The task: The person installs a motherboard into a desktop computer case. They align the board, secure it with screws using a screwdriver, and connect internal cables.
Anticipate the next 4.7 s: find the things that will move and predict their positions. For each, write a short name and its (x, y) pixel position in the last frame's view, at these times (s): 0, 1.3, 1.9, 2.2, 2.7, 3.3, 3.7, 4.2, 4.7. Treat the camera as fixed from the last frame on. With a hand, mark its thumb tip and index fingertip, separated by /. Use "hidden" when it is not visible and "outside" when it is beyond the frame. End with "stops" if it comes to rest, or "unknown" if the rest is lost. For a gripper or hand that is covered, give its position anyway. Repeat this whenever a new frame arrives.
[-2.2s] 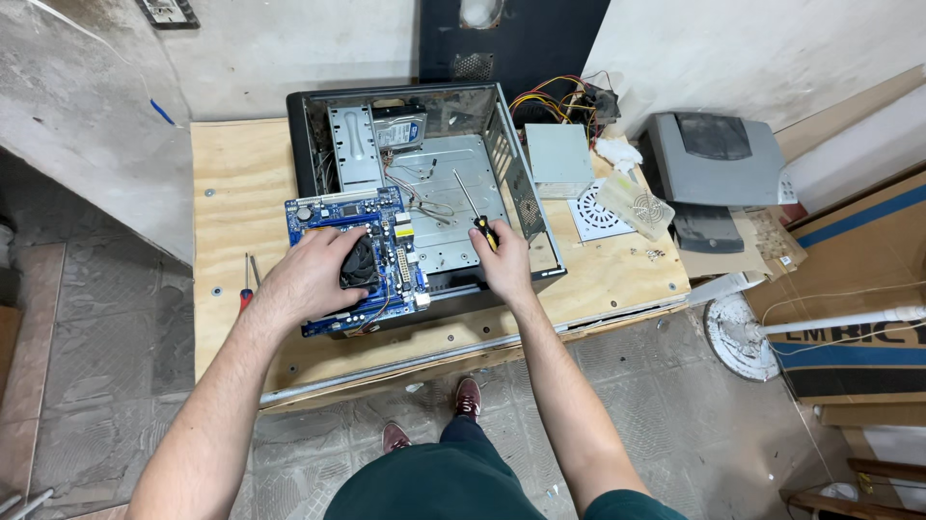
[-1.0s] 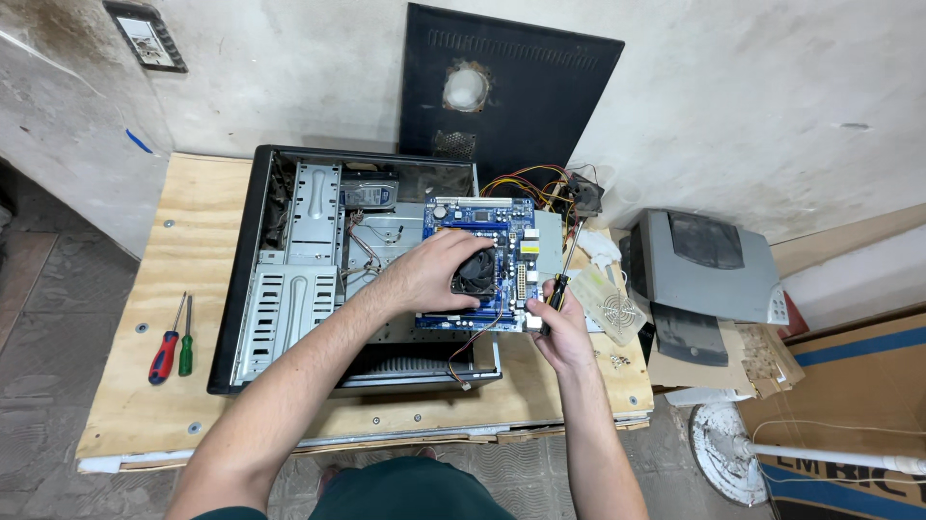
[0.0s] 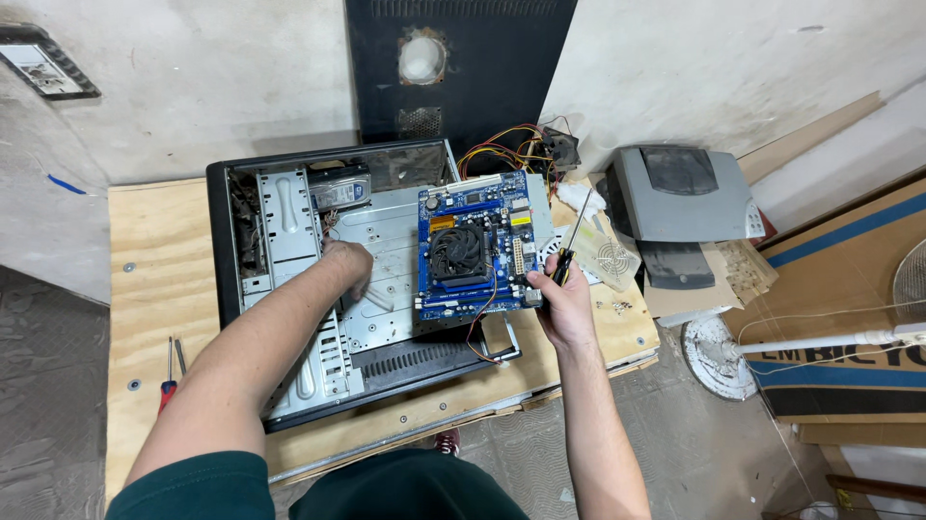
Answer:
blue motherboard with CPU fan: (475, 246) (462, 249) (458, 249) (454, 253) (449, 250) (439, 246) (435, 227) (429, 214) (411, 194)
black and yellow screwdriver: (566, 256) (554, 247) (547, 243) (535, 243) (526, 240) (514, 232) (520, 221) (522, 235) (487, 257)
bundle of thin internal case cables: (359, 286) (360, 289) (357, 288) (360, 292) (360, 296) (328, 249) stops
left hand: (365, 293)/(359, 273) (367, 289)/(366, 287) (380, 233)/(383, 232) (373, 249)/(378, 243) (351, 272)/(354, 269) (390, 233)/(380, 229) (421, 222)/(379, 210) (399, 203)/(377, 204) (383, 187)/(358, 189)
right hand: (524, 273)/(547, 268) (510, 267)/(532, 262) (506, 268)/(526, 261) (501, 269)/(520, 261) (495, 266)/(514, 258) (483, 260)/(501, 252) (479, 246)/(499, 240) (522, 226)/(506, 235) (459, 281)/(471, 273)

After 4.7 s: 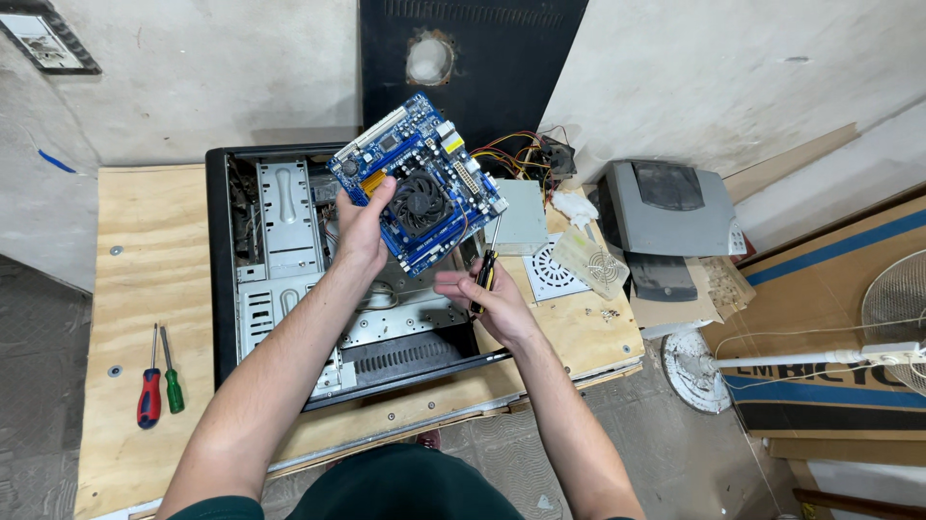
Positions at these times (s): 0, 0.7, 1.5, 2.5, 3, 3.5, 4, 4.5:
blue motherboard with CPU fan: (418, 188) (416, 197) (426, 238) (420, 253) (406, 236) (439, 213) (452, 210) (462, 212)
black and yellow screwdriver: (491, 253) (520, 246) (461, 165) (406, 227) (391, 220) (418, 215) (430, 207) (443, 210)
bundle of thin internal case cables: (330, 240) (330, 240) (330, 240) (330, 240) (339, 243) (345, 246) (340, 236) (355, 246)
left hand: (393, 178)/(365, 180) (390, 183)/(352, 189) (397, 219)/(366, 224) (410, 214)/(366, 234) (349, 200)/(366, 213) (382, 297)/(375, 268) (375, 260)/(373, 257) (368, 242)/(368, 240)
right hand: (463, 274)/(474, 267) (489, 276)/(512, 264) (468, 197)/(461, 190) (414, 283)/(396, 218) (412, 275)/(391, 202) (442, 258)/(422, 198) (453, 254)/(437, 192) (465, 257)/(452, 194)

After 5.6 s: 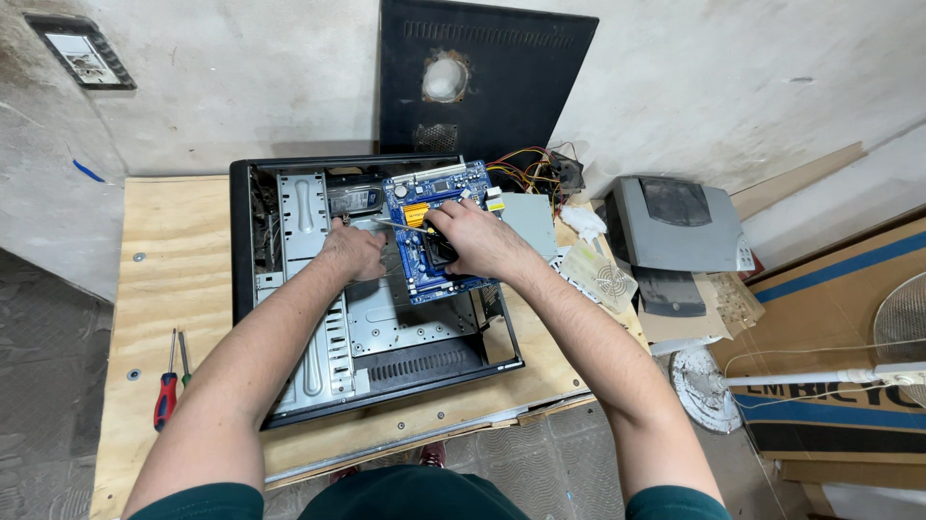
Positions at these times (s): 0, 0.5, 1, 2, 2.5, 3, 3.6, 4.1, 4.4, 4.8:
blue motherboard with CPU fan: (444, 231) (437, 242) (448, 231) (431, 240) (418, 266) (426, 277) stops
black and yellow screwdriver: (425, 230) (416, 240) (431, 227) (409, 234) (405, 258) (408, 272) stops
left hand: (384, 264)/(375, 247) (346, 238)/(348, 244) (371, 250)/(377, 253) (347, 248)/(343, 244) (351, 238)/(349, 238) (353, 239)/(352, 235) (348, 234)/(347, 234) stops
right hand: (451, 273)/(430, 215) (444, 281)/(423, 222) (456, 277)/(436, 215) (435, 283)/(416, 221) (421, 304)/(407, 244) (430, 309)/(418, 262) (428, 310)/(415, 263) stops

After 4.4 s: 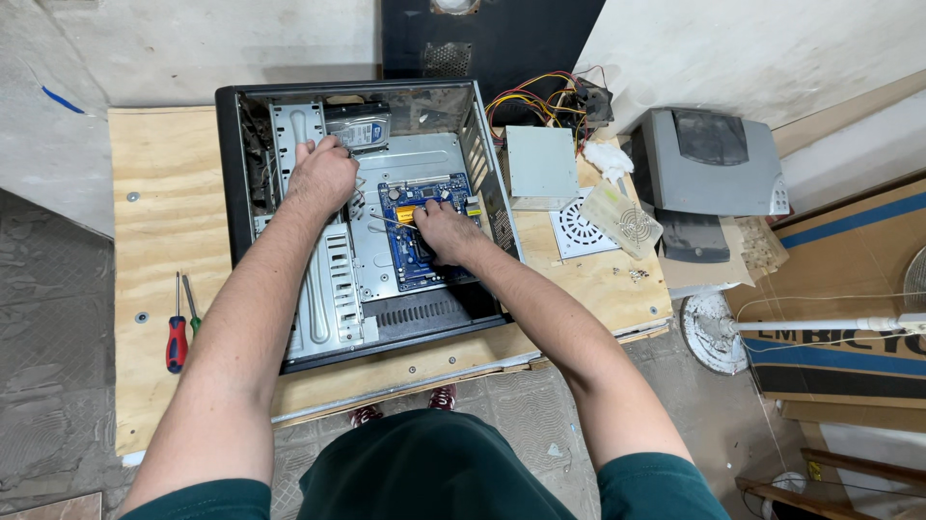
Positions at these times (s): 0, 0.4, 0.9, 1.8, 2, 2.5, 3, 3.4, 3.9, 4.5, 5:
right hand: (439, 265)/(425, 219) (440, 261)/(423, 217) (442, 261)/(423, 220) (442, 259)/(421, 219) (439, 262)/(420, 220) (442, 266)/(424, 223) (441, 266)/(424, 225) (438, 264)/(422, 224) (437, 250)/(422, 229) (427, 237)/(418, 226) (434, 262)/(420, 227)

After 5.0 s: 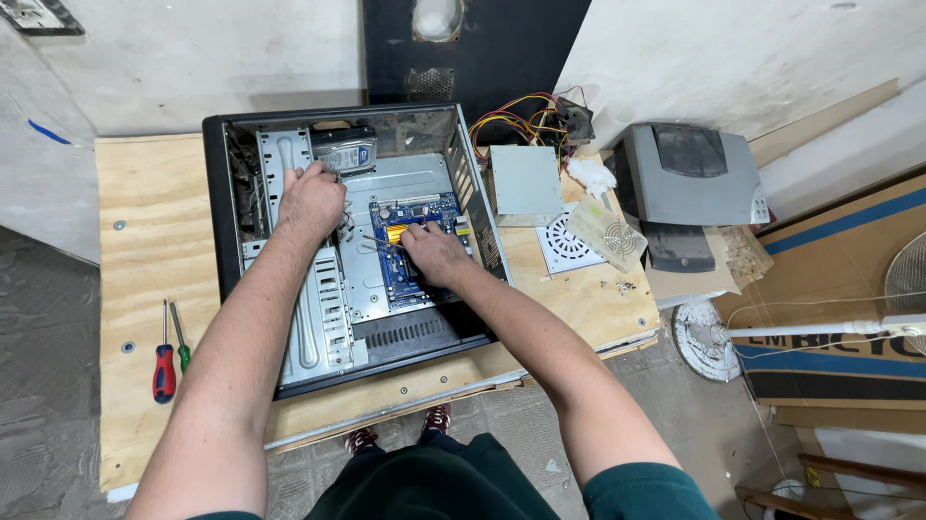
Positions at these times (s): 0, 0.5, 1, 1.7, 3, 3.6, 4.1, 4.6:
black and yellow screwdriver: (396, 244) (402, 243) (396, 238) (448, 232) (710, 281) (636, 292) (648, 314) (670, 325)
left hand: (338, 196)/(337, 204) (340, 202)/(340, 204) (345, 218)/(347, 218) (408, 209)/(418, 207) (631, 286)/(618, 287) (589, 306)/(579, 305) (596, 296)/(590, 292) (608, 296)/(601, 290)
right hand: (426, 277)/(411, 244) (406, 293)/(404, 240) (403, 248)/(398, 237) (441, 230)/(433, 224) (719, 273)/(717, 258) (627, 288)/(629, 280) (651, 308)/(654, 303) (678, 320)/(681, 316)

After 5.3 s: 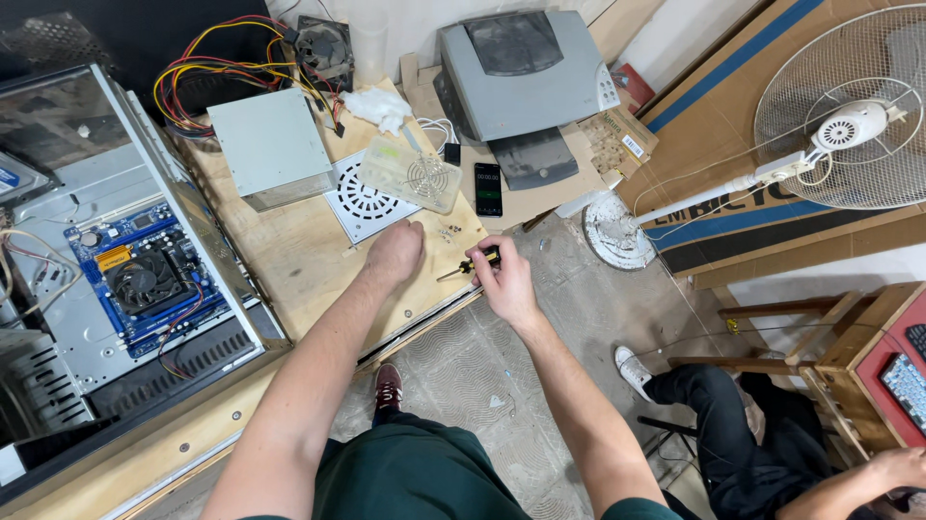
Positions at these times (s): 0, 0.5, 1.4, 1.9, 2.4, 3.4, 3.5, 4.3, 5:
black and yellow screwdriver: (472, 263) (459, 248) (73, 246) (51, 237) (133, 253) (50, 262) (50, 261) (100, 286) (178, 274)
small metal screw: hidden (414, 223) outside outside (6, 268) (53, 259) (53, 259) (116, 260) (178, 261)
left hand: (415, 247)/(413, 243) (416, 231)/(419, 227) outside outside outside (45, 261)/(51, 247) (48, 262)/(54, 249) (112, 270)/(131, 258) (179, 264)/(190, 259)
right hand: (478, 254)/(481, 246) (473, 232)/(475, 225) (100, 200)/(99, 183) (84, 181)/(91, 169) (90, 181)/(95, 171) (27, 267)/(7, 267) (29, 268)/(11, 267) (96, 285)/(89, 284) (177, 276)/(172, 270)

